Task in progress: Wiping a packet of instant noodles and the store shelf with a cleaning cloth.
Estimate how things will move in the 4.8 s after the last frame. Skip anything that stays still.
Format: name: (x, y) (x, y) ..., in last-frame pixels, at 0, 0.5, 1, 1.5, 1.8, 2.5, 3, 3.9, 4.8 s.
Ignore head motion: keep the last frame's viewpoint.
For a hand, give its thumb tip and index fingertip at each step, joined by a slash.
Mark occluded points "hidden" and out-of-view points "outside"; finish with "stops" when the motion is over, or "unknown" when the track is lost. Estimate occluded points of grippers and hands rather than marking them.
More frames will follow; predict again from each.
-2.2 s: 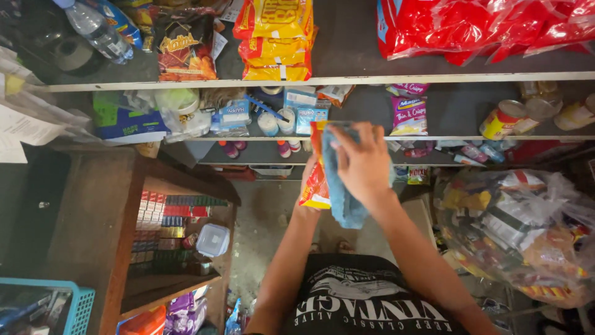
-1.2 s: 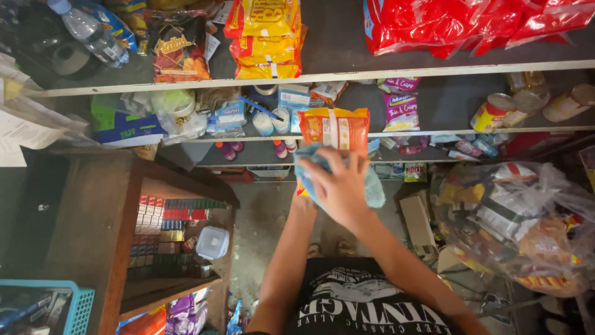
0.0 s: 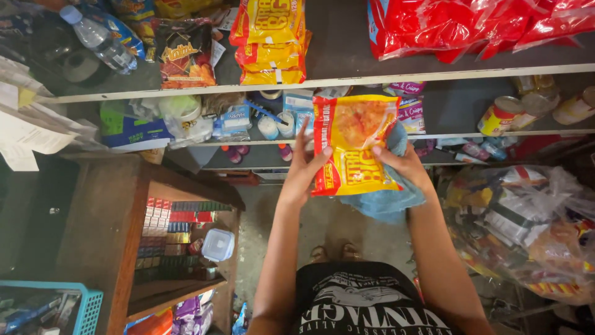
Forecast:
yellow and red instant noodle packet: (353, 144) (332, 150) (338, 138) (333, 154) (336, 150) (338, 147) (343, 155) (318, 141) (331, 141)
blue cleaning cloth: (386, 191) (405, 154) (343, 166) (364, 163) (351, 168) (343, 170) (343, 176) (342, 179) (334, 167)
left hand: (327, 151)/(303, 122) (323, 158)/(320, 141) (311, 157)/(330, 143) (339, 182)/(337, 151) (330, 176)/(321, 138) (322, 175)/(320, 139) (326, 184)/(327, 144) (291, 139)/(308, 129) (304, 139)/(325, 135)
right hand: (373, 150)/(374, 129) (404, 129)/(413, 108) (321, 179)/(308, 157) (359, 143)/(348, 124) (357, 174)/(336, 158) (347, 183)/(318, 165) (351, 178)/(324, 156) (346, 188)/(323, 167) (332, 186)/(312, 159)

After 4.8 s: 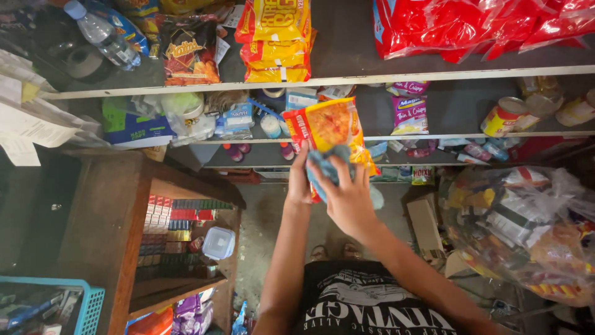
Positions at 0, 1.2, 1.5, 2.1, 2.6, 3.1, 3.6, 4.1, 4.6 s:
yellow and red instant noodle packet: (331, 145) (329, 177) (327, 168) (346, 160) (357, 162) (411, 141) (449, 118) outside outside
blue cleaning cloth: (335, 171) (389, 194) (388, 203) (385, 217) (400, 218) (472, 194) (516, 179) outside outside
left hand: (304, 143)/(325, 139) (303, 156)/(327, 155) (275, 149)/(315, 143) (304, 165)/(312, 154) (309, 166)/(320, 160) (356, 153)/(367, 146) (387, 137)/(392, 125) outside outside
right hand: (332, 190)/(313, 164) (372, 162)/(373, 156) (370, 174)/(367, 163) (379, 186)/(375, 177) (402, 181)/(398, 183) (468, 156)/(470, 153) (511, 139)/(512, 134) outside outside

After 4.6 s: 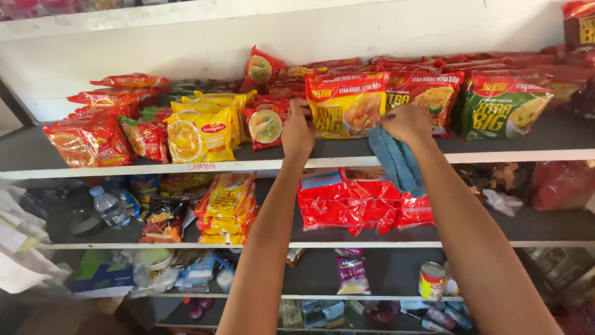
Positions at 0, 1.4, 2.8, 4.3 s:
blue cleaning cloth: (399, 161) (398, 168) (334, 260) (228, 260)
left hand: (307, 120)/(302, 103) (322, 132)/(327, 109) (325, 242)/(318, 222) (196, 213)/(197, 206)
right hand: (380, 121)/(386, 118) (378, 133)/(362, 116) (333, 219)/(335, 215) (222, 249)/(227, 221)

